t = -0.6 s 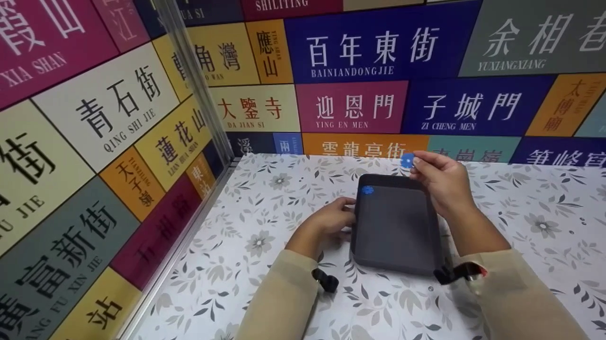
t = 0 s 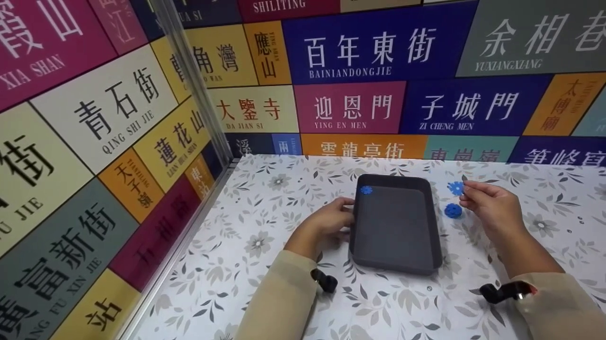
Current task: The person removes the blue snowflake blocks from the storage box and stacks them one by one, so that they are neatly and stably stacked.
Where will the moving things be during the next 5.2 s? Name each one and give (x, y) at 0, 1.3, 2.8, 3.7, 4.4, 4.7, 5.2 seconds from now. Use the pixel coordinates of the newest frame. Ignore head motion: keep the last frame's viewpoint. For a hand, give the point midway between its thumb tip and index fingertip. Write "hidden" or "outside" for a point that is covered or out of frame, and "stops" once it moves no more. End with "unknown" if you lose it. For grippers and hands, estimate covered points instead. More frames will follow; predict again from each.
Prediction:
blue snowflake block: (455, 188) (454, 208) hidden (453, 209) stops
right hand: (466, 181) (464, 197) (421, 170) (384, 166) (374, 183) stops

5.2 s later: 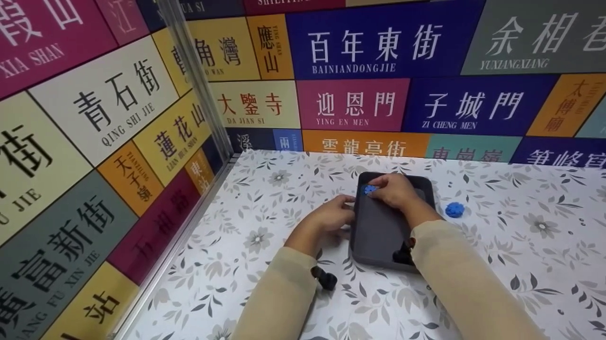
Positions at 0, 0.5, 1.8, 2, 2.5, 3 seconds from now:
blue snowflake block: (370, 190) (370, 187) (441, 184) (457, 189) (460, 203) (457, 207)
right hand: (374, 185) (379, 177) (450, 174) (465, 180) (468, 193) (467, 196)

